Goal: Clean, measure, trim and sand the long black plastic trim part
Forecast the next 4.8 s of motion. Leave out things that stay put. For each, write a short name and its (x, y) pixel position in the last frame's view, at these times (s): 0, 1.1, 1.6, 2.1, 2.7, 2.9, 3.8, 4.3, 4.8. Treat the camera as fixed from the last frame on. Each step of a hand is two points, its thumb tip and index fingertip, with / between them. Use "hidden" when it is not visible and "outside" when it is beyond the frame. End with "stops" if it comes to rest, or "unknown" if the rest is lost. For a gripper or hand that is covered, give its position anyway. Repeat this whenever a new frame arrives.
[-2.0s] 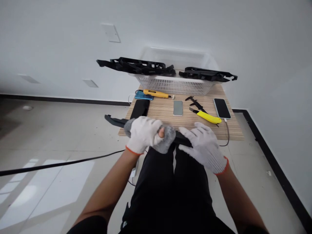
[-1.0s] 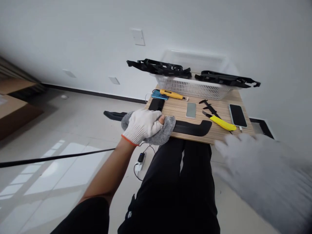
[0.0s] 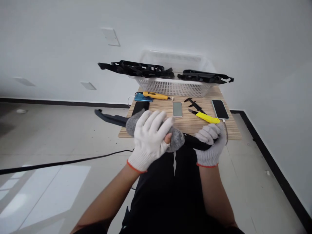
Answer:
long black plastic trim part: (156, 131) (184, 133) (185, 137) (186, 139) (186, 134) (190, 133) (188, 136) (186, 138) (197, 134)
grey cleaning cloth: (156, 133) (150, 135) (149, 138) (141, 137) (146, 137) (154, 134) (193, 139) (210, 151) (221, 147)
left hand: (173, 133)/(174, 119) (152, 127)/(152, 120) (152, 128)/(149, 126) (148, 132)/(150, 131) (164, 132)/(165, 129) (176, 132)/(180, 123) (230, 153)/(228, 136) (174, 139)/(172, 123) (120, 135)/(126, 124)
right hand: (220, 123)/(215, 136) (240, 128)/(239, 138) (226, 131)/(226, 131) (231, 132)/(231, 133) (231, 128)/(232, 130) (232, 129)/(234, 133) unknown

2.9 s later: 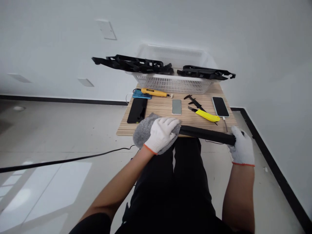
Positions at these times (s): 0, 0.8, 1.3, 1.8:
long black plastic trim part: (189, 131) (187, 134) (185, 136) (196, 132)
grey cleaning cloth: (152, 132) (192, 137) (209, 149) (221, 146)
left hand: (175, 131)/(179, 121) (229, 152)/(228, 134) (173, 137)/(171, 121) (118, 134)/(124, 122)

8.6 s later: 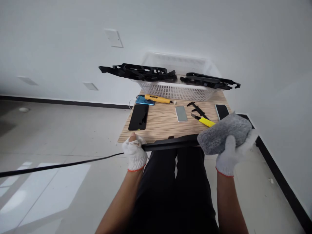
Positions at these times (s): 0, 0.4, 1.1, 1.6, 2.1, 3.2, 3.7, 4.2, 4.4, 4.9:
long black plastic trim part: (189, 141) (187, 141) (192, 143) (177, 146) (176, 123) (189, 123) (184, 122) (192, 125) (191, 125) (172, 125)
grey cleaning cloth: (223, 135) (213, 134) (164, 154) (198, 153) (198, 133) (169, 124) (198, 124) (177, 135) (177, 135) (202, 129)
left hand: (136, 132)/(135, 146) (140, 131)/(142, 146) (136, 138)/(142, 156) (126, 132)/(129, 149) (123, 109)/(131, 113) (144, 119)/(159, 125) (141, 121)/(160, 122) (150, 124)/(166, 127) (153, 120)/(166, 127) (113, 122)/(129, 129)
right hand: (226, 138)/(253, 130) (219, 137)/(232, 125) (168, 150)/(171, 142) (201, 142)/(206, 138) (200, 129)/(208, 127) (175, 124)/(171, 120) (199, 121)/(198, 114) (173, 128)/(177, 119) (171, 128)/(177, 118) (203, 122)/(219, 109)

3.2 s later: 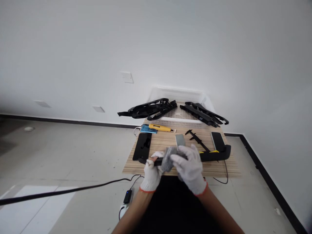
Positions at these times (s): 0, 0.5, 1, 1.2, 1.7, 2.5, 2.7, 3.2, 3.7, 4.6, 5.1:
long black plastic trim part: (188, 158) (184, 160) (190, 163) (189, 163) (173, 159) (178, 160) (190, 158) (177, 163) (170, 164) (172, 161) (178, 165)
grey cleaning cloth: (171, 159) (195, 159) (177, 170) (177, 170) (199, 161) (203, 153) (186, 155) (178, 162) (180, 158) (196, 143) (205, 149)
left hand: (150, 158)/(161, 159) (149, 164)/(163, 159) (156, 166)/(168, 163) (158, 161)/(168, 162) (126, 164)/(136, 164) (140, 163)/(146, 164) (147, 165)/(158, 162) (139, 171)/(148, 168) (134, 172)/(144, 171) (135, 172)/(144, 170) (141, 171)/(149, 172)
right hand: (176, 159)/(172, 156) (196, 156)/(195, 149) (173, 164)/(178, 155) (172, 163)/(177, 154) (200, 155)/(213, 144) (193, 156)/(192, 150) (171, 165)/(169, 155) (176, 167)/(180, 157) (176, 164)/(182, 158) (192, 153)/(197, 144) (215, 142)/(216, 135)

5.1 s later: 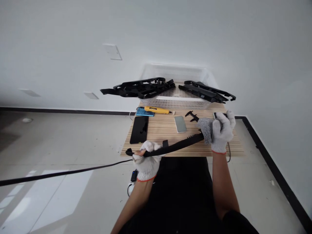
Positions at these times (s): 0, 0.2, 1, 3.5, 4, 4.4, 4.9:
long black plastic trim part: (178, 146) (177, 149) (174, 140) (184, 139) (169, 138) (185, 138) (182, 134)
grey cleaning cloth: (207, 129) (216, 130) (216, 124) (209, 127) (205, 123) (183, 139) (178, 134)
left hand: (135, 153)/(146, 155) (137, 151)/(144, 153) (128, 145)/(135, 147) (135, 145)/(145, 147) (125, 148)/(133, 149) (145, 141)/(154, 144) (142, 143)/(155, 142)
right hand: (219, 120)/(221, 114) (224, 120)/(221, 125) (218, 122)/(221, 114) (185, 138)/(188, 128) (193, 131)/(199, 122) (163, 143)/(167, 136) (158, 141)/(163, 130)

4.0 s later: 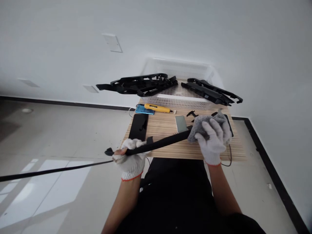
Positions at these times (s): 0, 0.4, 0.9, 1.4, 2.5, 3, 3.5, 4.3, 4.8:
long black plastic trim part: (168, 140) (185, 141) (182, 137) (180, 139) (164, 154) (158, 146) (153, 138) (167, 144) (170, 145)
grey cleaning cloth: (207, 127) (183, 142) (178, 137) (180, 137) hidden (205, 127) (199, 128) hidden hidden
left hand: (120, 150)/(130, 151) (142, 144)/(152, 146) (139, 145)/(153, 143) (148, 141)/(156, 143) (94, 144)/(120, 150) unknown
right hand: (194, 134)/(201, 124) (162, 145)/(166, 138) (157, 143)/(162, 131) (164, 141)/(172, 130) unknown

